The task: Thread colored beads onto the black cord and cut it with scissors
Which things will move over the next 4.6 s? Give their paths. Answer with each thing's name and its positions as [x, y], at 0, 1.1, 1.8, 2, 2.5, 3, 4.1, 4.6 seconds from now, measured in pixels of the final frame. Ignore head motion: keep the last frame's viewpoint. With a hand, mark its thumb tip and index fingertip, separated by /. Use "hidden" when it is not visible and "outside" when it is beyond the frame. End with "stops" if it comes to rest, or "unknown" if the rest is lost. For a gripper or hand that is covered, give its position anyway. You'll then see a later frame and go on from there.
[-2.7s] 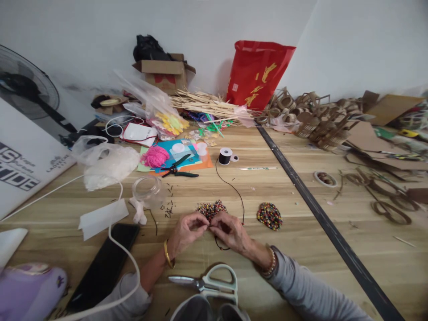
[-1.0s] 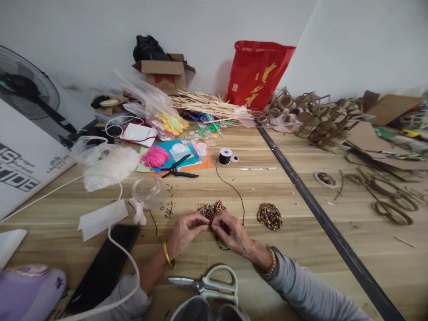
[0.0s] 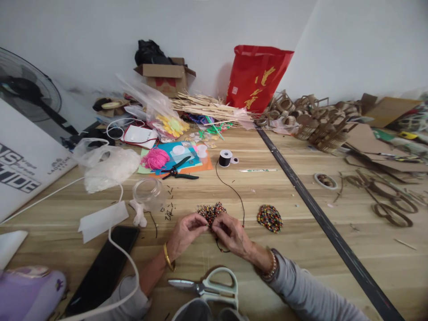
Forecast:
left hand: [209, 228]/[207, 225] [208, 230]/[207, 227] [210, 231]/[209, 228] [210, 231]/[209, 227] [210, 229]/[208, 231] [208, 225]/[206, 229] [200, 222]/[203, 226] [202, 213]/[203, 217]
right hand: [214, 227]/[214, 232] [213, 227]/[213, 232] [213, 228]/[213, 231] [213, 229]/[212, 232] [211, 232]/[210, 230] [213, 230]/[214, 233] [210, 242]/[213, 243] [213, 241]/[215, 242]

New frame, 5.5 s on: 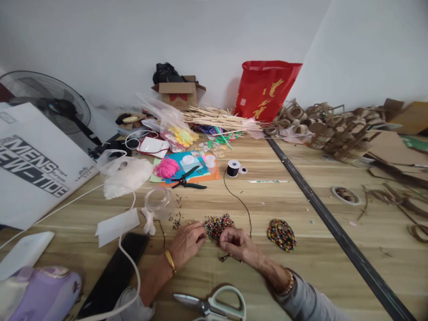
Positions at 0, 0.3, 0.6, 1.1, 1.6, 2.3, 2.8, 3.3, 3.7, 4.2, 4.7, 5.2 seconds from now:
left hand: [202, 236]/[205, 242] [204, 237]/[208, 242] [212, 240]/[212, 241] [216, 244]/[215, 243] [217, 244]/[216, 244] stops

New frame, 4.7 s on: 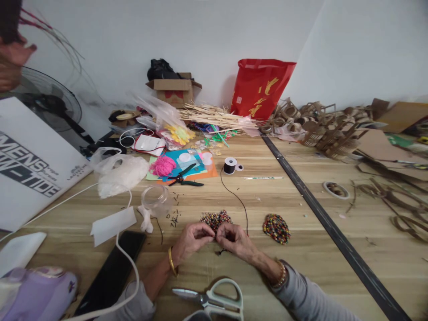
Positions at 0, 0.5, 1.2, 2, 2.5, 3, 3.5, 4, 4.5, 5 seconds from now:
right hand: [214, 241]/[219, 242] [214, 240]/[219, 241] [214, 240]/[218, 243] [214, 240]/[217, 242] [214, 240]/[218, 242] [213, 244]/[217, 238] [214, 243]/[219, 240] [213, 246]/[217, 239] [213, 250]/[221, 250] [215, 241]/[214, 238]

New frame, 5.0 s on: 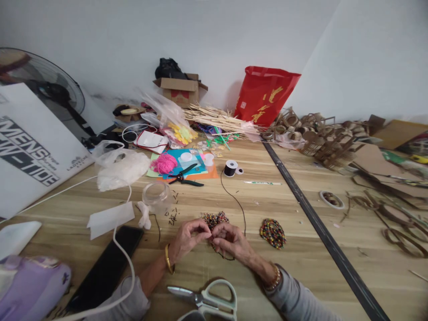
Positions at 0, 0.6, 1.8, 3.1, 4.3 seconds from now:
left hand: [212, 234]/[209, 238] [206, 225]/[207, 225] [205, 230]/[208, 233] [213, 237]/[211, 240] [213, 241]/[211, 238]
right hand: [214, 241]/[213, 238] [215, 244]/[216, 245] [221, 243]/[222, 244] [215, 240]/[216, 240] [215, 241]/[218, 243]

